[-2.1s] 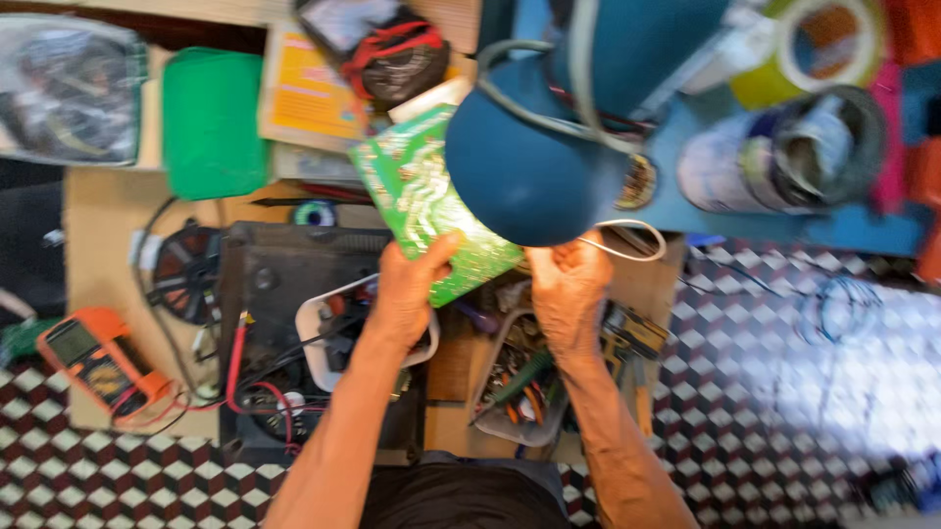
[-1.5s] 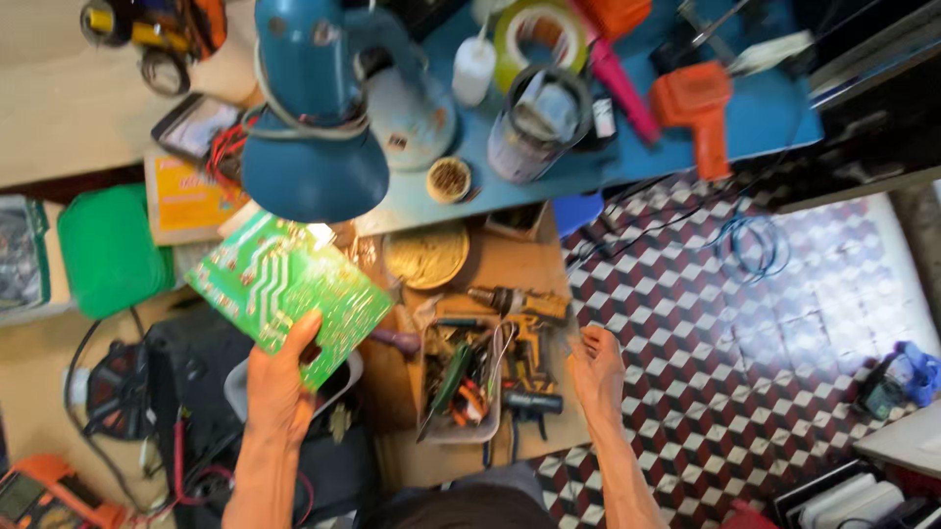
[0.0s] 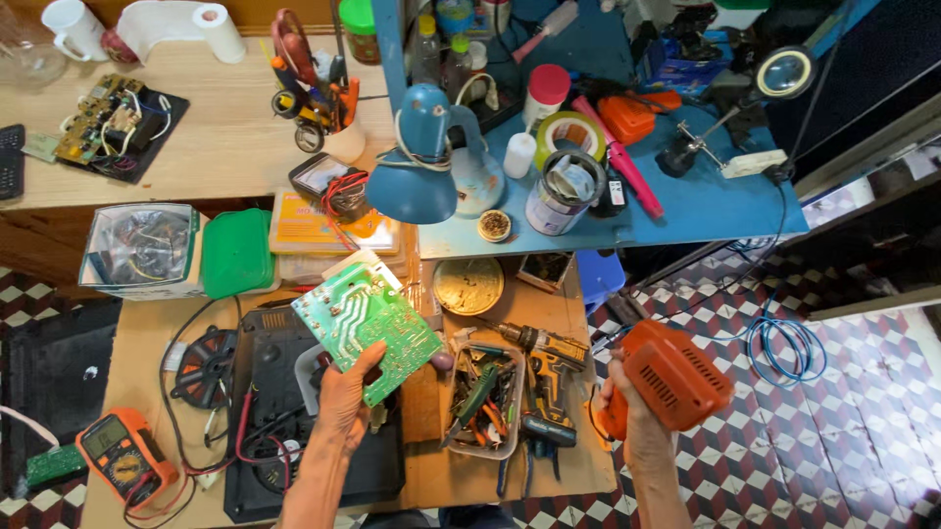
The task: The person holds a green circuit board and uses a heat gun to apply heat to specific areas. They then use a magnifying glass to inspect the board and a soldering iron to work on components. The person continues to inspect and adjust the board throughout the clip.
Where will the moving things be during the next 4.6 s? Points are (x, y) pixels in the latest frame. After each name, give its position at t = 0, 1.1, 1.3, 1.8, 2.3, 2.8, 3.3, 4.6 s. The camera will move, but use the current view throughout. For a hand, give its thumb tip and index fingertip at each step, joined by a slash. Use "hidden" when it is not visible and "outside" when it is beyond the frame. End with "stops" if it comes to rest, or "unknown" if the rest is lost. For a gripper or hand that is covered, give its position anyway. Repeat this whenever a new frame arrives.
green circuit board: (366, 329) (210, 408) (205, 400) (200, 382) (203, 362) (204, 358) (147, 399) (147, 399)
orange soldering gun: (669, 378) (504, 338) (485, 307) (470, 288) (467, 272) (477, 263) (489, 256) (428, 490)
left hand: (379, 350)/(377, 335) (142, 429)/(164, 414) (138, 421)/(162, 409) (130, 393)/(151, 384) (142, 364)/(133, 375) (132, 374)/(104, 366) outside (91, 318)/(87, 308)
right hand: (616, 368)/(616, 358) (316, 339)/(331, 335) (306, 311)/(321, 310) (316, 275)/(333, 273) (324, 252)/(340, 258) (320, 248)/(336, 249) (348, 256)/(354, 254) (231, 417)/(249, 410)

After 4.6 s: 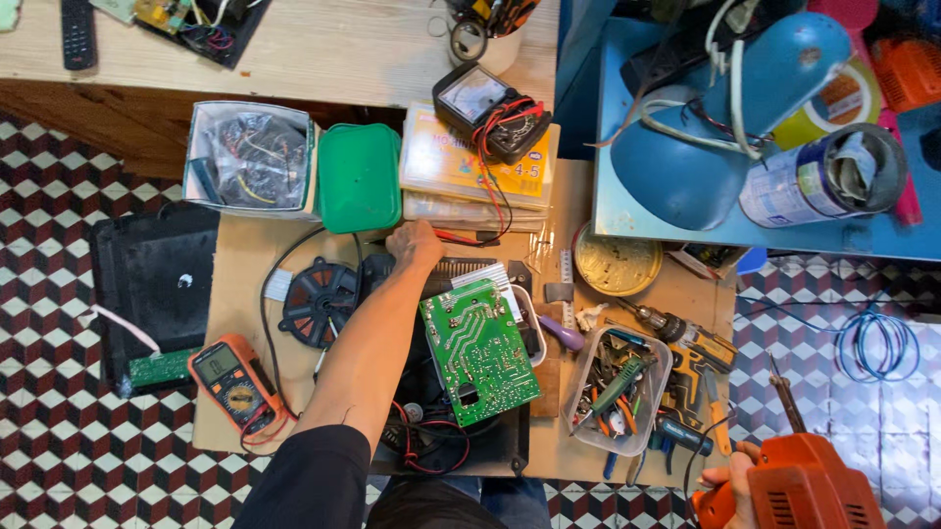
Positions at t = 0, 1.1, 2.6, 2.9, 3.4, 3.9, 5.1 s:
orange soldering gun: (801, 485) (823, 438) (766, 357) (821, 317) (823, 294) (803, 294) (756, 345)
left hand: (445, 241)/(428, 226) (631, 203)/(615, 181) (706, 263)/(709, 226) (691, 220)/(695, 202) (713, 205)/(700, 203) (696, 212)/(683, 216) (696, 222)/(685, 216)
right hand: (765, 425)/(789, 422) (743, 408)/(743, 390) (741, 367)/(745, 360) (762, 319)/(754, 308) (797, 286)/(751, 283) (777, 286)/(733, 287) (728, 337)/(734, 321)

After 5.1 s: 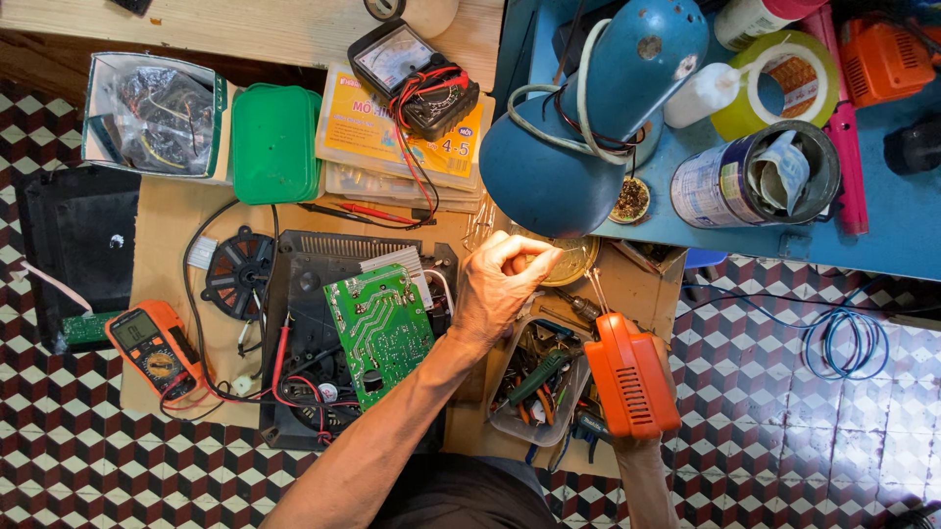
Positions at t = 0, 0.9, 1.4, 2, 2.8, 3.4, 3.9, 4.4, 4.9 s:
green circuit board: (379, 329) (379, 329) (379, 329) (379, 329) (379, 329) (414, 418) (407, 468) (404, 506) (422, 520)
orange soldering gun: (632, 378) (627, 401) (629, 402) (630, 403) (708, 427) (717, 465) (724, 517) (736, 511) (732, 400)
left hand: (553, 259)/(546, 250) (556, 287)/(549, 279) (558, 289)/(553, 282) (565, 291)/(559, 283) (568, 370)/(548, 313) (394, 394)/(382, 389) (395, 423)/(393, 409) (399, 442)/(395, 420) (406, 457)/(413, 421)
right hand: (608, 366)/(616, 350) (614, 376)/(613, 358) (625, 378)/(620, 360) (616, 381)/(618, 362) (644, 409)/(666, 389) (652, 444)/(689, 412) (659, 502)/(658, 472) (684, 494)/(662, 463) (669, 394)/(679, 383)

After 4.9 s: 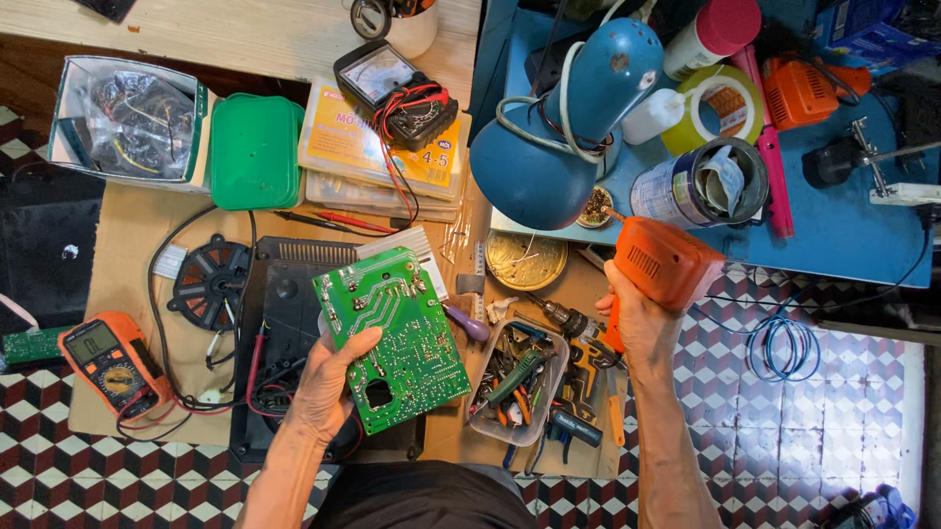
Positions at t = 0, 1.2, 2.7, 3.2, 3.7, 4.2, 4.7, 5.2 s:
green circuit board: (391, 338) (486, 251) (463, 202) (455, 195) (455, 192) (457, 190) (455, 189) (455, 180)
orange soldering gun: (665, 266) (642, 324) (609, 334) (583, 323) (580, 322) (580, 306) (591, 285) (589, 274)
left hand: (373, 334)/(380, 312) (470, 232)/(476, 227) (449, 194)/(445, 186) (443, 186)/(441, 181) (448, 191)/(403, 154) (449, 190)/(400, 143) (448, 187)/(399, 141) (448, 176)/(398, 127)
right hand: (613, 267)/(621, 262) (585, 324)/(586, 322) (554, 344)/(562, 328) (548, 339)/(544, 323) (543, 338)/(545, 324) (533, 319)/(537, 305) (543, 292)/(546, 280) (539, 286)/(546, 272)

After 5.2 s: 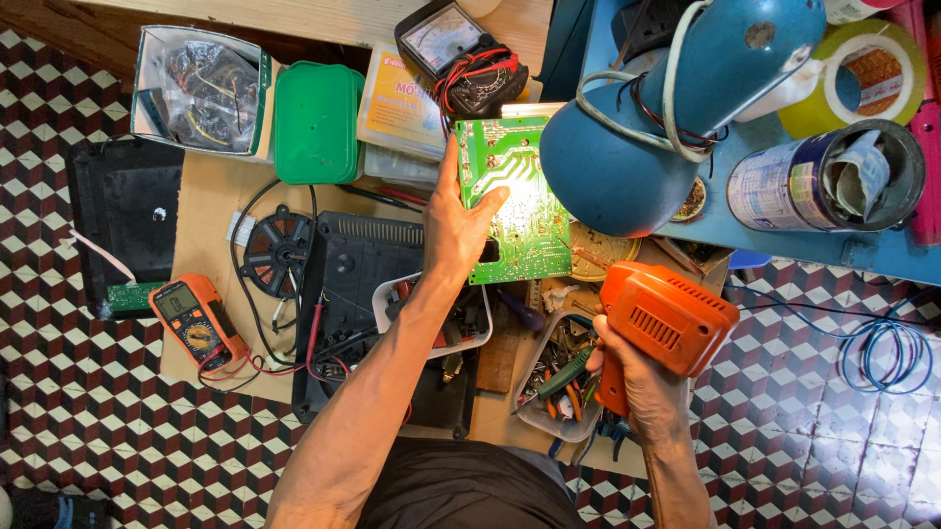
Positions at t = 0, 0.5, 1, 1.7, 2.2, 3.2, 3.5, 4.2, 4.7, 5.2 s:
green circuit board: (513, 198) (513, 198) (514, 202) (516, 207) (519, 207) (519, 206) (520, 207) (521, 211) (526, 211) (533, 207)
orange soldering gun: (665, 319) (658, 311) (656, 313) (657, 314) (660, 311) (661, 310) (662, 311) (682, 330) (685, 327) (681, 322)
left hand: (506, 190)/(453, 133) (505, 190)/(450, 134) (505, 195)/(453, 139) (508, 199)/(454, 145) (513, 199)/(458, 144) (512, 200)/(457, 143) (512, 200)/(458, 144) (515, 205)/(462, 150) (521, 205)/(471, 149) (526, 202)/(471, 145)
right hand: (602, 328)/(611, 308) (598, 327)/(605, 311) (596, 325)/(602, 312) (599, 329)/(605, 314) (603, 330)/(612, 312) (602, 329)/(610, 311) (603, 330)/(612, 312) (617, 340)/(625, 325) stops

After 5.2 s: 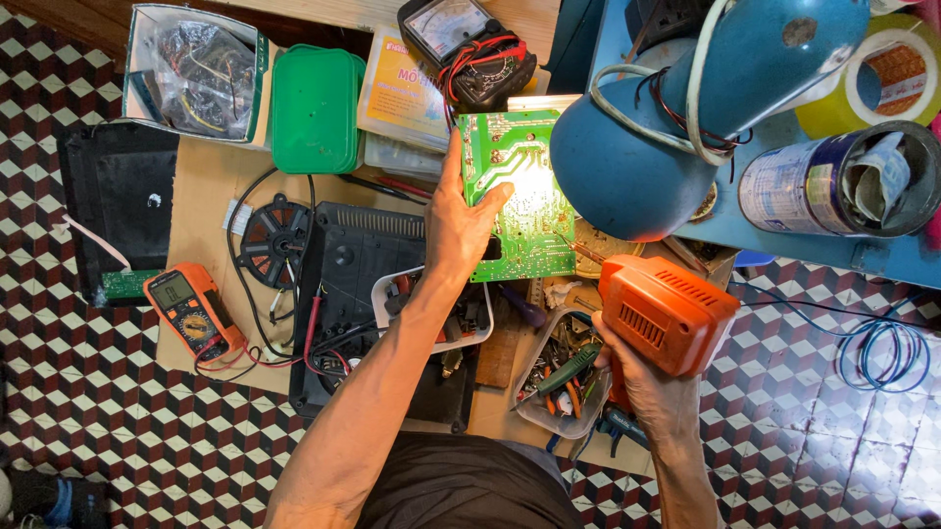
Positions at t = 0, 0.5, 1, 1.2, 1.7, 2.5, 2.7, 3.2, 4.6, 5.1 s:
green circuit board: (518, 194) (517, 194) (518, 196) (519, 196) (518, 197) (522, 198) (522, 199) (523, 200) (530, 229) (535, 236)
orange soldering gun: (666, 314) (663, 313) (662, 312) (663, 313) (662, 313) (666, 312) (666, 313) (712, 333) (908, 375) outside
left hand: (510, 188)/(454, 128) (511, 188)/(453, 129) (511, 189)/(455, 131) (512, 192)/(456, 132) (512, 191)/(455, 134) (515, 192)/(458, 135) (515, 194)/(459, 137) (517, 192)/(464, 134) (531, 204)/(513, 176) (535, 193)/(511, 164)
right hand: (600, 329)/(608, 317) (600, 331)/(609, 313) (603, 328)/(611, 311) (604, 326)/(612, 309) (603, 327)/(609, 312) (607, 329)/(612, 311) (606, 327)/(612, 311) (636, 334)/(647, 315) (877, 377)/(930, 400) outside

